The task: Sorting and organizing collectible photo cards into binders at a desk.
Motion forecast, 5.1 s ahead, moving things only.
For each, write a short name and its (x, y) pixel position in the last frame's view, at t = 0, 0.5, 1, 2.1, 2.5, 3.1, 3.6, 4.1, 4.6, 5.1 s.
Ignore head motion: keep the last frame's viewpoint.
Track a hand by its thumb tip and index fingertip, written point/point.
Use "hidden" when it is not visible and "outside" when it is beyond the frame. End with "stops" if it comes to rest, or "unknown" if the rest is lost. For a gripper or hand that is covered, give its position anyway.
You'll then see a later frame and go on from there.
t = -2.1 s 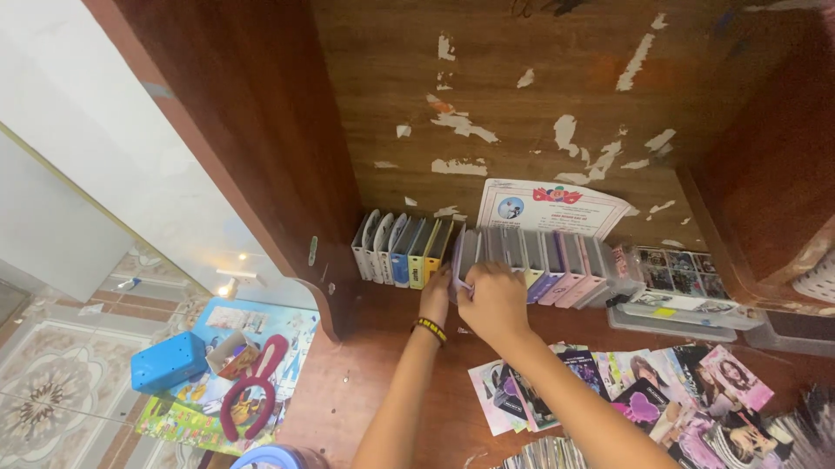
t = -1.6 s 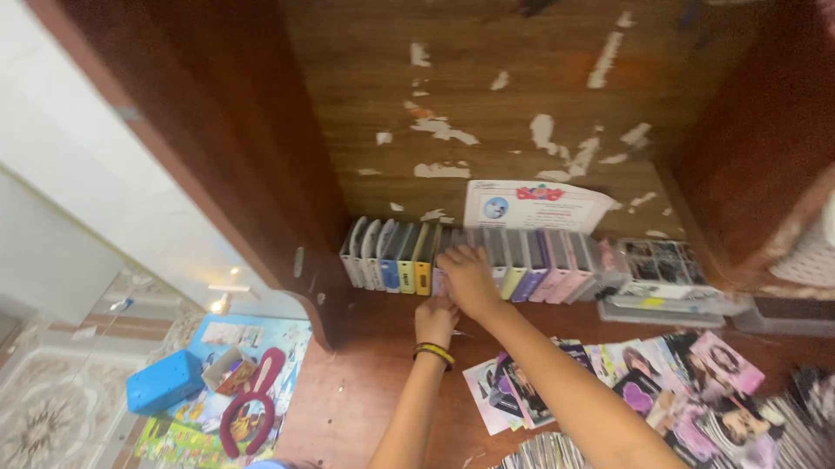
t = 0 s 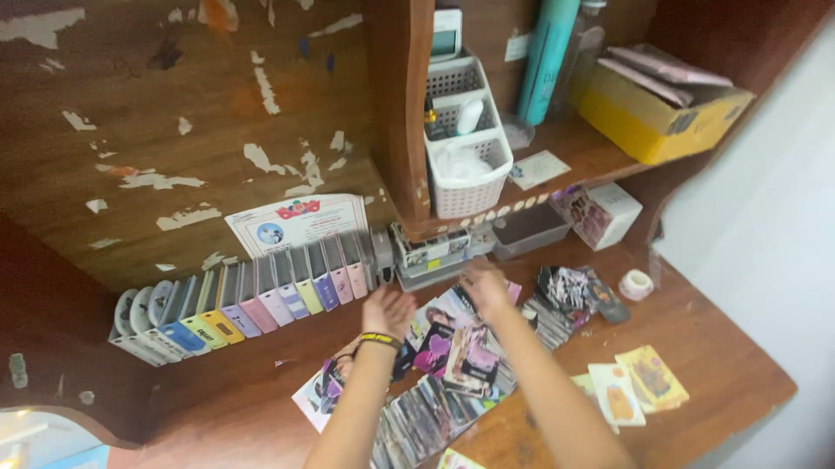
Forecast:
clear plastic compartment box: (437, 253) (456, 255) (453, 255) (448, 238) stops
bunch of dark and purple photo cards: (342, 380) (342, 380) (342, 380) (342, 380) (342, 380) (342, 380) (342, 380) (399, 342) (407, 334) (409, 332)
loose photo cards with pink hearts: (457, 345) (457, 345) (457, 345) (457, 345) (457, 345) (457, 345) (457, 345) (471, 332) (482, 326) (482, 326)
left hand: (381, 286)/(398, 291) (414, 262)/(435, 256) (394, 266)/(428, 280) (393, 351)/(404, 340) outside/(407, 454) outside/(449, 446) (341, 392)/(317, 405) (375, 340)/(377, 348) (401, 335)/(391, 333) (410, 338)/(387, 339)
right hand: (472, 270)/(472, 257) (492, 253)/(488, 241) (496, 258)/(499, 241) (593, 260)/(594, 244) (589, 401)/(602, 376) outside/(499, 453) (510, 332)/(518, 315) (452, 359)/(453, 315) (499, 290)/(520, 264) (491, 283)/(499, 276)

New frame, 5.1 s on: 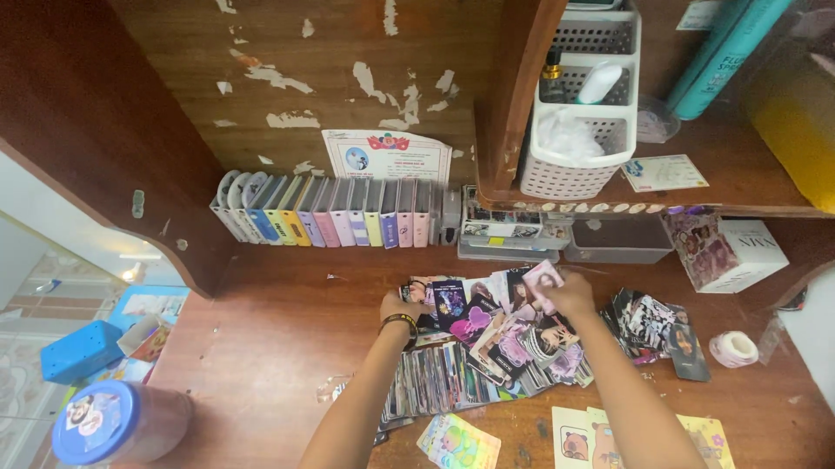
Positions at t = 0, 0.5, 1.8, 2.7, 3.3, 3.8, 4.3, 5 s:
stack of portrait photo cards: hidden hidden (345, 313) (250, 354) (246, 328) (201, 323) (215, 396) (164, 378)
bunch of dark and purple photo cards: (437, 302) (431, 299) (388, 312) (327, 311) (354, 299) (362, 298) (353, 307) (346, 299)
pink portrait photo card: (544, 283) (589, 288) stops
left hand: (431, 310)/(409, 302) (419, 305)/(408, 295) (350, 318)/(363, 319) (244, 353)/(247, 341) (244, 357)/(255, 326) (184, 358)/(209, 318) (185, 393)/(180, 396) (172, 380)/(148, 381)
right hand: (536, 289)/(550, 284) (524, 283)/(552, 277) (396, 314)/(396, 305) (318, 338)/(354, 310) (353, 316)/(362, 314) (357, 315)/(365, 313) (362, 324)/(367, 320) (350, 316)/(350, 314)

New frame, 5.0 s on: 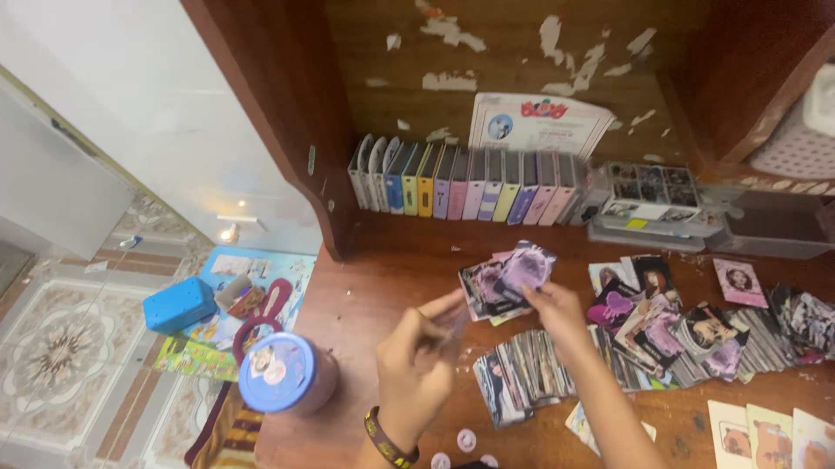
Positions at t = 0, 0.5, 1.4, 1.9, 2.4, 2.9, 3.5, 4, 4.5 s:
stack of portrait photo cards: (450, 332) (442, 315) (410, 336) (431, 316) (428, 320) (418, 308) (422, 322) stops
bunch of dark and purple photo cards: (519, 274) (489, 284) (485, 278) (483, 276) (465, 284) (457, 291) (450, 298) (462, 295) (452, 301)
left hand: (453, 335)/(441, 334) (429, 291)/(448, 290) (414, 319)/(429, 322) (433, 301)/(443, 299) (429, 307)/(441, 303) (424, 303)/(432, 309) (426, 311)/(432, 310) stops
right hand: (525, 291)/(520, 289) (502, 305)/(505, 300) (477, 294)/(509, 278) (477, 288)/(501, 276) (466, 298)/(476, 277) (454, 302)/(470, 281) (457, 305)/(459, 290) (462, 304)/(473, 293) (458, 306)/(469, 301)

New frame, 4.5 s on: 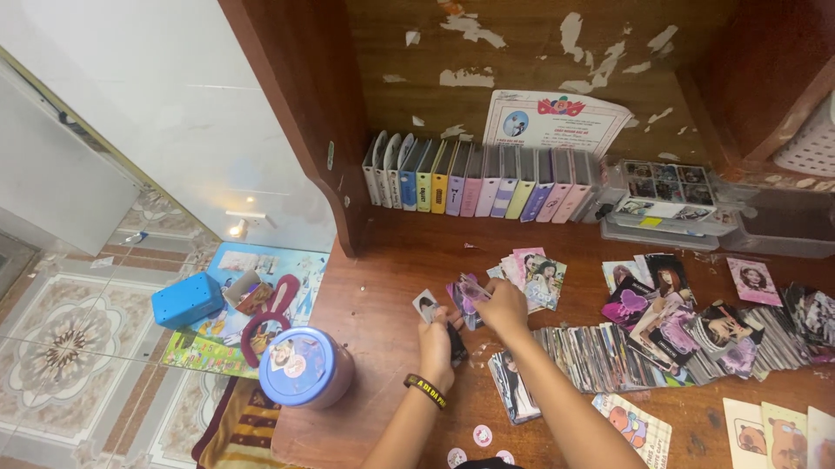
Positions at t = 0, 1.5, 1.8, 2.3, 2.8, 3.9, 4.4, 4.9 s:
stack of portrait photo cards: (437, 319) (448, 300) (477, 319) (507, 368) (522, 375) (501, 353) stops
bunch of dark and purple photo cards: (468, 296) (557, 288) (543, 298) (529, 336) hidden hidden hidden hidden
black BLACKPINK card: hidden hidden hidden hidden hidden hidden (476, 342) (497, 349)
left hand: (441, 310)/(446, 307) (455, 288)/(467, 263) (467, 283)/(496, 292) (485, 306)/(545, 328) (515, 326)/(562, 347) (502, 342)/(498, 318) (498, 348)/(494, 335) (492, 340)/(491, 330)
right hand: (475, 301)/(486, 297) (557, 313)/(559, 295) (555, 306)/(539, 286) (542, 340)/(520, 307) (535, 360)/(515, 344) (511, 361)/(526, 317) (535, 358)/(529, 348) (543, 357)/(549, 342)

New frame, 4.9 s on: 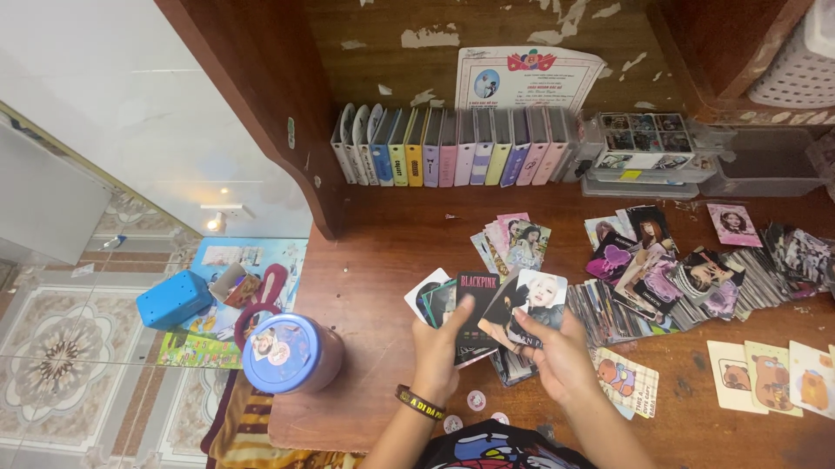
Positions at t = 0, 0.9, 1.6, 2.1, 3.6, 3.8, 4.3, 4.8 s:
stack of portrait photo cards: (485, 313) (455, 314) (567, 386) (562, 396) (497, 303) (495, 304) (498, 309) (507, 301)
black BLACKPINK card: (475, 310) (537, 393) (562, 408) hidden hidden hidden hidden hidden
left hand: (469, 302)/(468, 293) (446, 291)/(473, 297) (527, 418)/(545, 387) (532, 440)/(544, 396) (466, 307)/(471, 294) (469, 308)/(464, 294) (454, 306)/(458, 291) (426, 294)/(450, 293)
right hand: (521, 313)/(528, 299) (553, 292)/(550, 274) (573, 400)/(571, 388) (570, 403)/(566, 390) (530, 299)/(529, 291) (527, 301)/(526, 288) (526, 311)/(526, 296) (533, 300)/(537, 285)

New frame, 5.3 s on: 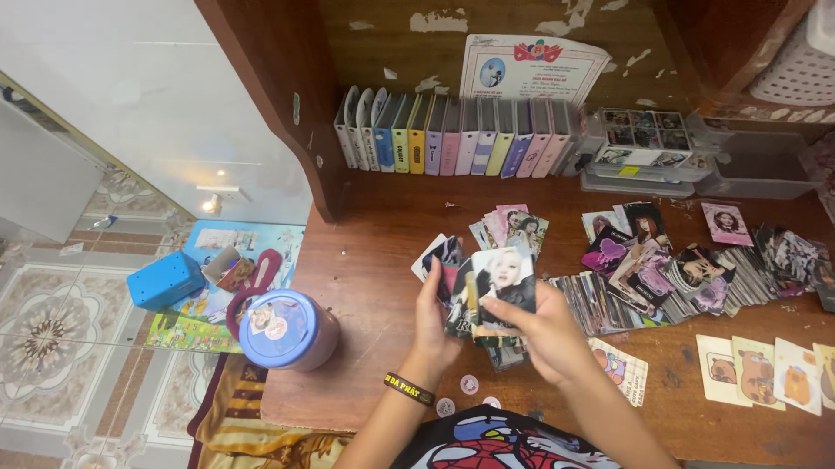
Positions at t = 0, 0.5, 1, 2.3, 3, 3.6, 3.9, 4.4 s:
stack of portrait photo cards: (485, 290) (488, 299) (482, 306) (474, 375) (407, 294) (376, 286) stops
loose photo cards with pink hearts: (639, 254) (639, 254) (639, 254) (639, 254) (639, 254) (639, 254) (648, 244) (672, 244)
left hand: (435, 259)/(464, 244) (466, 279)/(490, 274) (460, 275)/(460, 274) (486, 357)/(515, 369) (391, 295)/(402, 294) (478, 292)/(469, 276) (677, 283)/(619, 220) (677, 273)/(649, 239)
right hand: (490, 304)/(487, 291) (487, 310)/(490, 298) (489, 314)/(490, 302) (474, 385)/(466, 322) (426, 320)/(415, 250) (490, 244)/(508, 204) (699, 272)/(729, 243) (726, 261)/(739, 235)

